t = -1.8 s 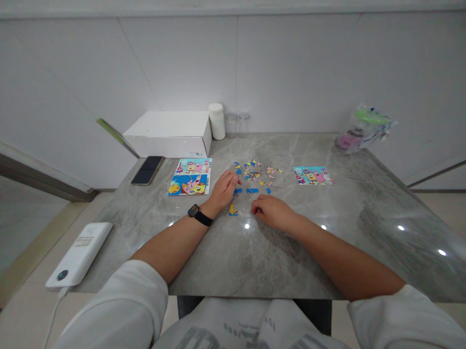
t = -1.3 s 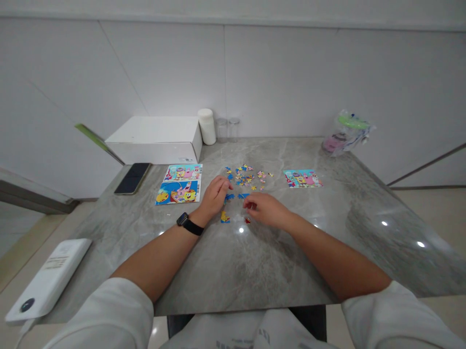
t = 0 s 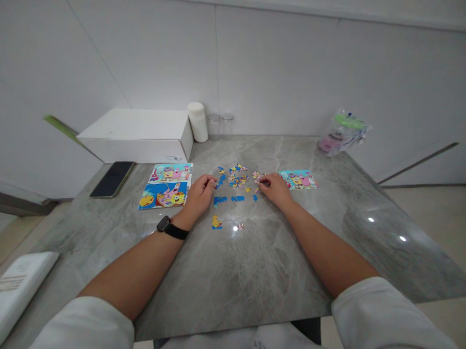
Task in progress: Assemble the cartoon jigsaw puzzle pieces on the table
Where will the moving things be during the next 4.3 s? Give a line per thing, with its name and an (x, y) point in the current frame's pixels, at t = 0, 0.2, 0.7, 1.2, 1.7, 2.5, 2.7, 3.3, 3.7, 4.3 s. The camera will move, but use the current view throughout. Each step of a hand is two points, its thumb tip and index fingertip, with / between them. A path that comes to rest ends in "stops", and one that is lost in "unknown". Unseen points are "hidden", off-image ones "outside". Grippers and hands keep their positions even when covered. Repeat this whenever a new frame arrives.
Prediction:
pink patterned puzzle piece: (258, 181) (257, 182) (257, 181) (235, 202) (235, 201) (237, 201) (236, 200) (234, 199) (236, 201) (262, 178)
left hand: (213, 181)/(216, 183) (214, 181)/(218, 184) (219, 185)/(222, 187) (233, 199)/(230, 204) (233, 199)/(231, 204) (235, 201)/(232, 207) (233, 198)/(232, 206) (234, 198)/(230, 206) (235, 202)/(232, 209) (226, 191)/(225, 197)
right hand: (259, 183)/(259, 183) (258, 184)/(259, 184) (255, 182)/(258, 182) (235, 205)/(237, 203) (236, 202)/(238, 198) (238, 199)/(242, 194) (238, 199)/(242, 194) (244, 190)/(243, 189) (237, 201)/(237, 196) (259, 178)/(261, 175)

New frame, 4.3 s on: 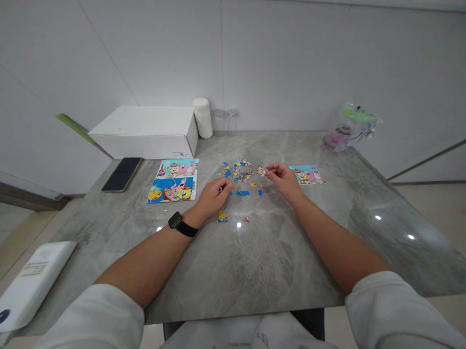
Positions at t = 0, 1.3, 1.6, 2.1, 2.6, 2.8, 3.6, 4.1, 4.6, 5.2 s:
pink patterned puzzle piece: (267, 173) (257, 183) (256, 183) (257, 183) (255, 183) (256, 182) (246, 194) stops
left hand: (232, 185)/(231, 192) (243, 204)/(249, 200) (243, 205)/(249, 201) (243, 205)/(248, 201) (243, 206)/(248, 202) (242, 205)/(248, 201) (241, 200)/(241, 193) stops
right hand: (264, 173)/(266, 170) (258, 184)/(255, 183) (257, 185)/(255, 185) (257, 185)/(254, 185) (258, 184)/(255, 184) (258, 184)/(255, 181) (249, 193)/(245, 189) (248, 193)/(244, 189) (245, 196)/(243, 191) (245, 197)/(243, 193)

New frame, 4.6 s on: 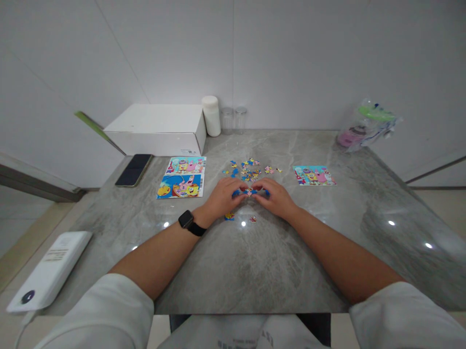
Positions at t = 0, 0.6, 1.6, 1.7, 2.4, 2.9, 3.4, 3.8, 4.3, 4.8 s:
pink patterned puzzle piece: (249, 192) (250, 192) (251, 197) (250, 197) (251, 190) (249, 192) (248, 194) (249, 195) (258, 202) (259, 218)
left hand: (249, 195)/(247, 192) (249, 197)/(247, 190) (250, 199)/(250, 195) (250, 199)/(250, 195) (245, 191)/(245, 193) (247, 192)/(244, 195) (246, 193)/(244, 196) (246, 194)/(244, 198) (247, 195)/(249, 196) (252, 230)/(259, 224)
right hand: (253, 195)/(250, 190) (253, 196)/(251, 192) (254, 194)/(250, 188) (254, 194)/(250, 187) (253, 192)/(254, 191) (251, 195)/(250, 188) (252, 199)/(247, 194) (251, 201)/(249, 198) (260, 206)/(258, 203) (263, 221)/(261, 219)

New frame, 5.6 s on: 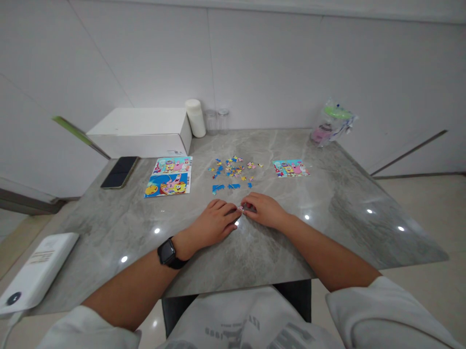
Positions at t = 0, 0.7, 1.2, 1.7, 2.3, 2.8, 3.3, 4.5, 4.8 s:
blue puzzle piece: hidden hidden hidden hidden hidden hidden hidden (233, 158) (223, 160)
left hand: (237, 227)/(243, 217) (236, 225)/(241, 213) (235, 222)/(239, 211) (227, 206)/(230, 203) (201, 158)/(201, 169) (209, 163)/(206, 173) (211, 165)/(210, 175) (215, 165)/(214, 173) (220, 168)/(219, 170)
right hand: (244, 212)/(242, 208) (241, 209)/(238, 209) (240, 208)/(237, 209) (248, 195)/(245, 194) (266, 137)/(265, 136) (245, 158)/(244, 158) (245, 160)/(245, 159) (235, 159)/(235, 159) (224, 161)/(227, 161)

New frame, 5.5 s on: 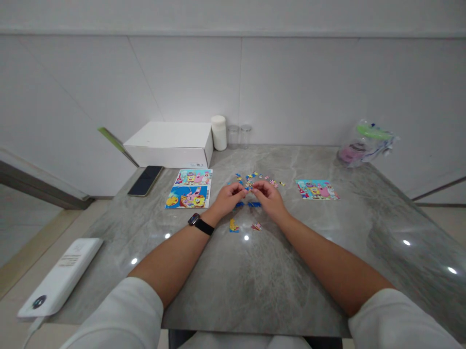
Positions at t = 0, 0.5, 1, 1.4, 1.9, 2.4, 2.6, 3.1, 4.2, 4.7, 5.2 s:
blue puzzle piece: (248, 188) (249, 191) (250, 189) (249, 189) (249, 190) (248, 190) (249, 190) (248, 192) (270, 190) (268, 201) (268, 204)
left hand: (248, 192)/(244, 197) (247, 191)/(245, 198) (248, 190)/(245, 197) (248, 192)/(245, 196) (247, 193)/(245, 199) (249, 193)/(245, 199) (248, 193)/(246, 199) (246, 188)/(244, 196) (251, 201)/(256, 199) (257, 211)/(263, 209) (257, 213)/(263, 211)
right hand: (252, 190)/(252, 188) (250, 193)/(250, 189) (250, 192)/(251, 189) (250, 192)/(251, 190) (253, 191)/(250, 189) (253, 191)/(250, 189) (253, 190)/(251, 189) (248, 197)/(246, 190) (270, 193)/(268, 189) (267, 204)/(265, 199) (268, 207)/(266, 203)

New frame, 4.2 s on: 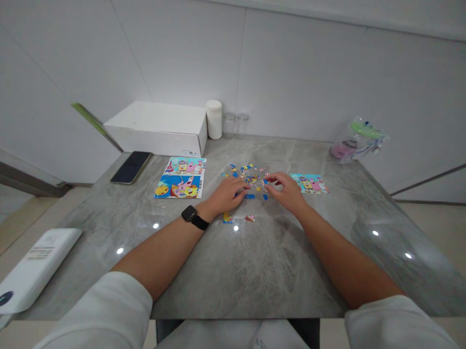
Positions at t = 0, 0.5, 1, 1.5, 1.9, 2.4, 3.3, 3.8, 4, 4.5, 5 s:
blue puzzle piece: (266, 182) (262, 193) (261, 196) stops
left hand: (246, 192)/(250, 191) (251, 203)/(257, 201) (252, 204)/(257, 203) (254, 212)/(261, 202) stops
right hand: (265, 185)/(263, 181) (260, 196)/(259, 191) (262, 199)/(260, 195) (268, 195)/(265, 190) (271, 198)/(266, 194) (266, 201)/(263, 197) (267, 201)/(263, 196) (265, 200)/(262, 196) (265, 200)/(262, 198) (264, 203)/(260, 203) (266, 202)/(259, 201)

